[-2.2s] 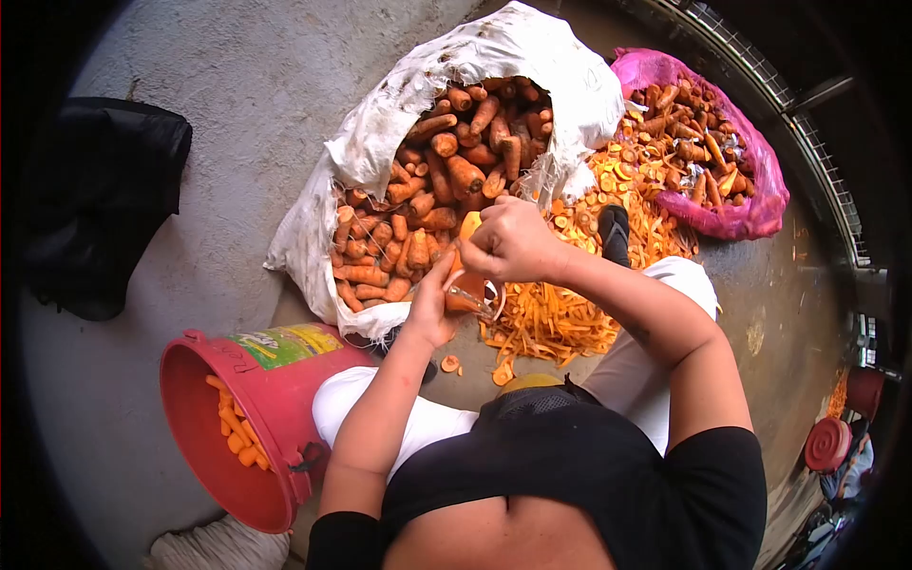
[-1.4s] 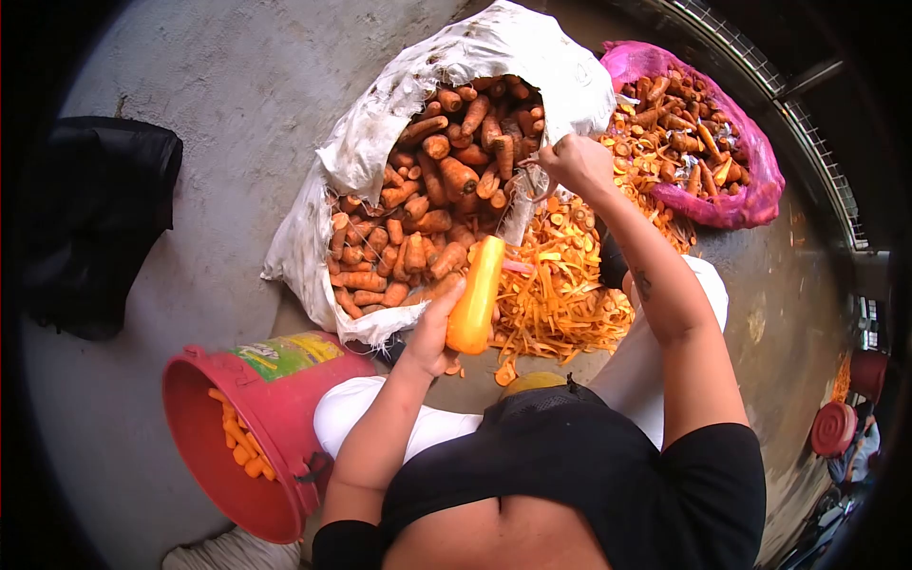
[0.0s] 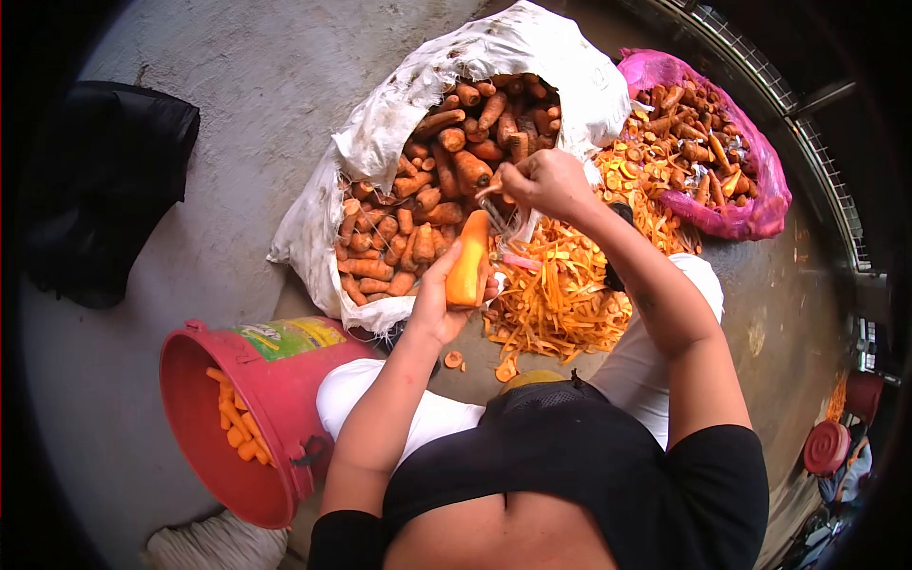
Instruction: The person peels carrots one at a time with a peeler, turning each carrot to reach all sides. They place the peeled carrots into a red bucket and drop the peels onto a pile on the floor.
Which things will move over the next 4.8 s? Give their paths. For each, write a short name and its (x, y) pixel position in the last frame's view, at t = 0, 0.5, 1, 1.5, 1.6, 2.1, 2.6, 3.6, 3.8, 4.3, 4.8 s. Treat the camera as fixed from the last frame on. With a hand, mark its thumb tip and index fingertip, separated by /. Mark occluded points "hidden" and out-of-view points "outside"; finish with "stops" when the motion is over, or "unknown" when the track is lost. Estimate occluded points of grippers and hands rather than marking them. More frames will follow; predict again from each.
large peeled carrot: (467, 261) (469, 264) (469, 258) (481, 259) (485, 270) (471, 260) (483, 273) (467, 256) (469, 258) (484, 272) (475, 270)
loop-handled vegetable peeler: (500, 211) (486, 287) (489, 270) (496, 280) (501, 257) (502, 238) (497, 262) (487, 280) (488, 281) (500, 235) (504, 261)
left hand: (454, 244)/(479, 247) (450, 252)/(478, 252) (452, 246)/(476, 247) (463, 247)/(489, 248) (470, 253)/(497, 258) (451, 239)/(480, 242) (465, 251)/(490, 256) (449, 241)/(472, 239) (450, 245)/(475, 244) (471, 247)/(495, 257) (461, 253)/(487, 251)
right hand: (505, 172)/(522, 190) (476, 249)/(500, 260) (482, 221)/(501, 232) (484, 228)/(505, 237) (491, 210)/(510, 224) (498, 186)/(510, 205) (487, 219)/(506, 231) (477, 236)/(498, 247) (476, 237)/(497, 247) (500, 195)/(517, 207) (497, 211)/(514, 225)

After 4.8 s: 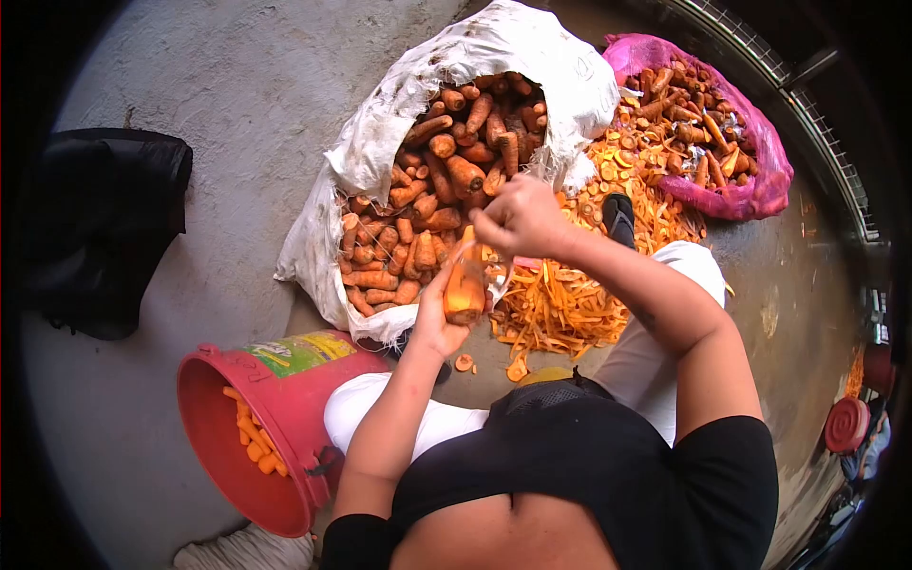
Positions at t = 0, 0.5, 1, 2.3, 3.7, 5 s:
large peeled carrot: (465, 278) (468, 275) (484, 291) (471, 272) (471, 278) (470, 282)
loop-handled vegetable peeler: (490, 268) (487, 290) (539, 166) (476, 291) (483, 260) (479, 271)
left hand: (449, 263)/(476, 257) (452, 255)/(476, 250) (462, 276)/(500, 284) (447, 251)/(474, 251) (451, 263)/(475, 269) (449, 267)/(476, 266)
right hand: (478, 219)/(498, 230) (471, 245)/(493, 254) (547, 125)/(561, 153) (459, 248)/(482, 255) (470, 220)/(504, 236) (469, 234)/(495, 244)

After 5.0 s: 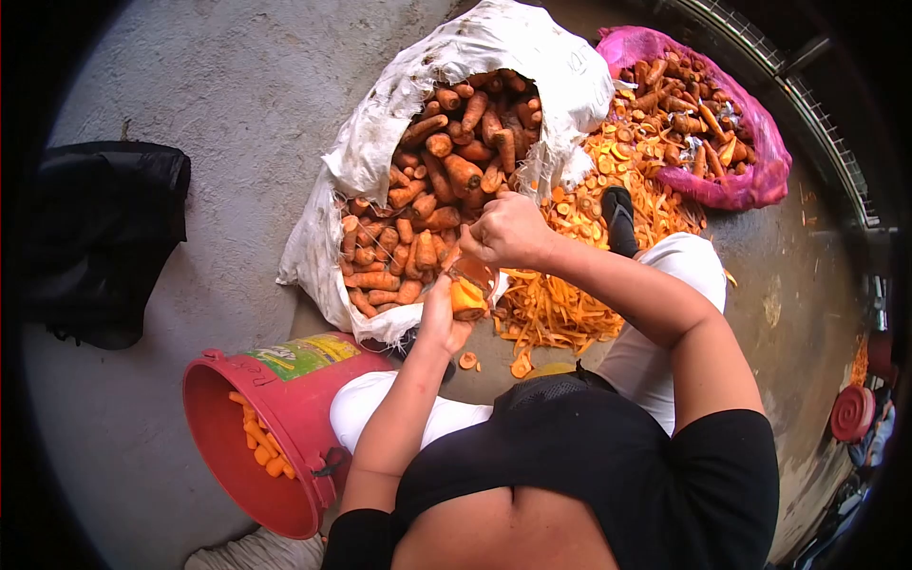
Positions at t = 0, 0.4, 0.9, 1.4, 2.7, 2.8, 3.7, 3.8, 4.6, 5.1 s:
large peeled carrot: (469, 279) (463, 279) (458, 261) (471, 270) (467, 262) (472, 266) (466, 267) (465, 269) (462, 278) (472, 290)
loop-handled vegetable peeler: (477, 268) (517, 181) (482, 271) (491, 224) (483, 253) (488, 244) (477, 278) (482, 259) (476, 296) (527, 161)
left hand: (448, 265)/(475, 263) (445, 267)/(475, 273) (436, 249)/(463, 243) (452, 254)/(480, 257) (449, 244)/(473, 237) (454, 246)/(482, 243) (446, 254)/(472, 251) (446, 255)/(475, 255) (444, 268)/(468, 261) (450, 276)/(485, 278)
right hand: (467, 231)/(492, 241) (519, 141)/(539, 167) (466, 230)/(489, 236) (493, 176)/(516, 192) (473, 210)/(495, 220) (477, 195)/(496, 211) (462, 237)/(484, 243) (469, 209)/(490, 220) (459, 252)/(485, 258) (536, 129)/(551, 144)

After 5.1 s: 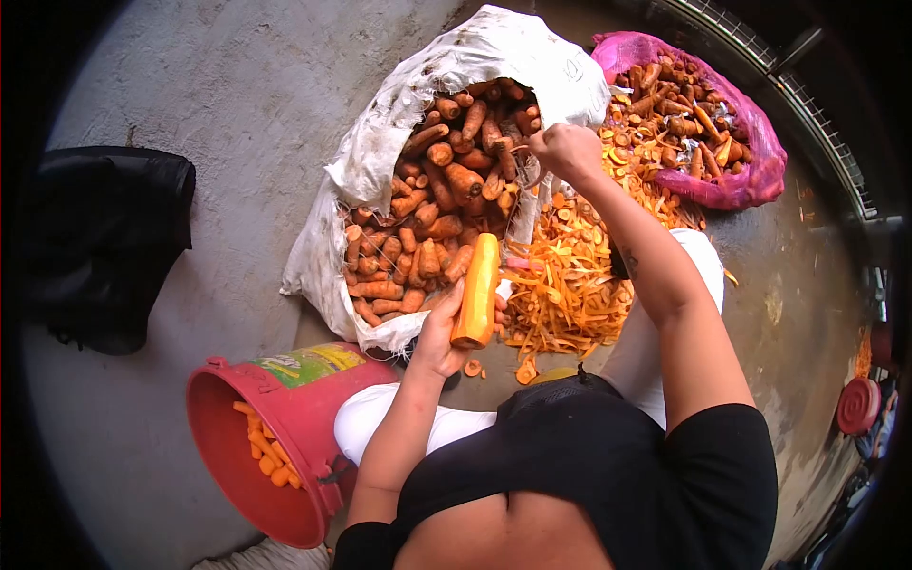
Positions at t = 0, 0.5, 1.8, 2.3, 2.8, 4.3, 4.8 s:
large peeled carrot: (477, 292) (433, 290) (395, 278) (412, 300) (433, 313) (480, 317) (473, 322)
loop-handled vegetable peeler: (527, 165) (545, 238) (526, 273) (520, 235) (543, 274) (558, 308) (547, 318)
small pink-handled knife: (513, 262) (513, 262) (511, 275) (509, 267) (530, 291) (559, 349) (546, 360)
left hand: (455, 279)/(490, 280) (411, 273)/(468, 267) (363, 269)/(398, 261) (389, 309)/(404, 288) (422, 329)/(425, 296) (492, 334)/(468, 317) (462, 345)/(450, 329)
right hand: (536, 134)/(550, 149) (528, 230)/(568, 234) (534, 282)/(543, 271) (522, 255)/(525, 245) (518, 237)/(505, 246) (552, 309)/(533, 307) (539, 329)/(538, 339)

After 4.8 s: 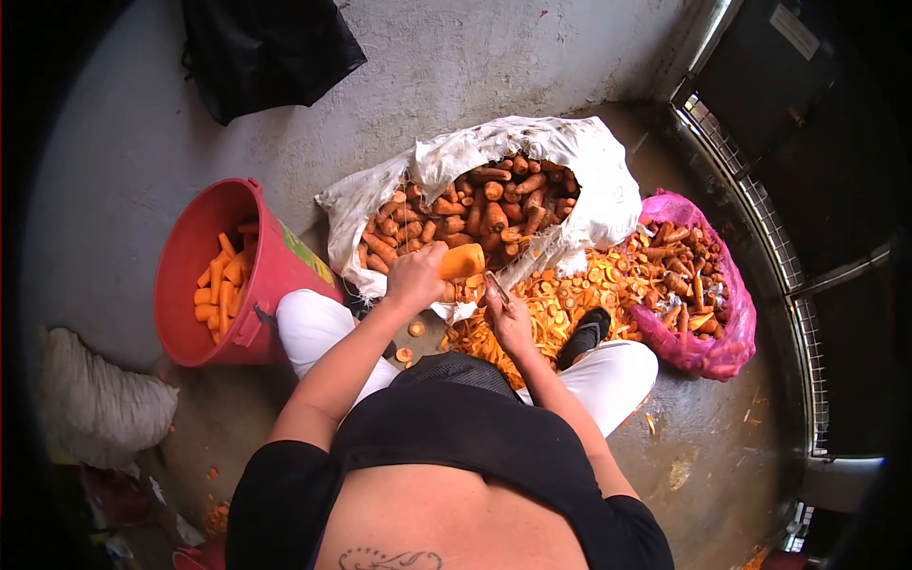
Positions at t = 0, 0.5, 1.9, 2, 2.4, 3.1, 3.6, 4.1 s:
loop-handled vegetable peeler: (497, 289) (503, 289) (496, 284) (497, 283) (498, 288) (505, 284) (524, 281) (516, 309)
small pink-handled knife: (489, 275) (493, 273) (489, 270) (490, 270) (490, 272) (497, 271) (523, 270) (501, 286)
left hand: (436, 274)/(438, 257) (437, 271)/(439, 257) (437, 279)/(443, 254) (437, 276)/(445, 248) (451, 282)/(451, 255) (450, 300)/(460, 294) (462, 305)/(464, 287) (473, 278)/(469, 257)
right hand: (489, 288)/(483, 303) (493, 288)/(485, 307) (491, 280)/(483, 302) (492, 282)/(485, 305) (492, 284)/(485, 303) (497, 282)/(494, 302) (524, 277)/(521, 282) (508, 304)/(506, 288)

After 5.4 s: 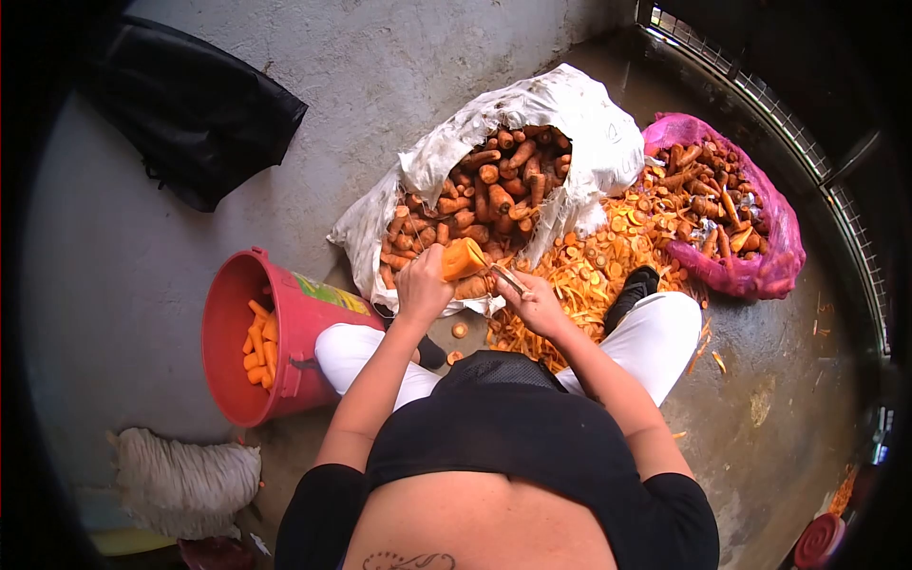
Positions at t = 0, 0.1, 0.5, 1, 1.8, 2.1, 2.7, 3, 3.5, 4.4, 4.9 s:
large peeled carrot: (455, 262) (454, 262) (454, 268) (453, 278) (439, 268) (458, 270) (472, 267) (473, 271) (468, 279) (464, 271) (454, 274)
loop-handled vegetable peeler: (512, 282) (511, 282) (505, 283) (503, 286) (531, 260) (546, 257) (498, 300) (500, 289) (496, 288) (485, 297) (538, 256)
small pink-handled knife: (494, 266) (494, 266) (488, 273) (484, 275) (523, 244) (536, 240) (484, 285) (485, 274) (490, 275) (469, 281) (527, 242)
left hand: (445, 271)/(440, 258) (447, 270)/(442, 258) (452, 274)/(442, 263) (461, 290)/(453, 277) (453, 302)/(453, 281) (461, 293)/(447, 260) (483, 290)/(482, 274) (481, 297)/(479, 279) (472, 301)/(474, 283) (466, 298)/(460, 276) (457, 299)/(454, 275)
right hand: (497, 285)/(492, 279) (495, 285)/(491, 279) (493, 287)/(495, 291) (493, 289)/(492, 287) (531, 257)/(529, 271) (535, 254)/(535, 258) (497, 299)/(513, 297) (497, 289)/(514, 289) (498, 286)/(516, 286) (481, 296)/(494, 296) (534, 258)/(541, 265)

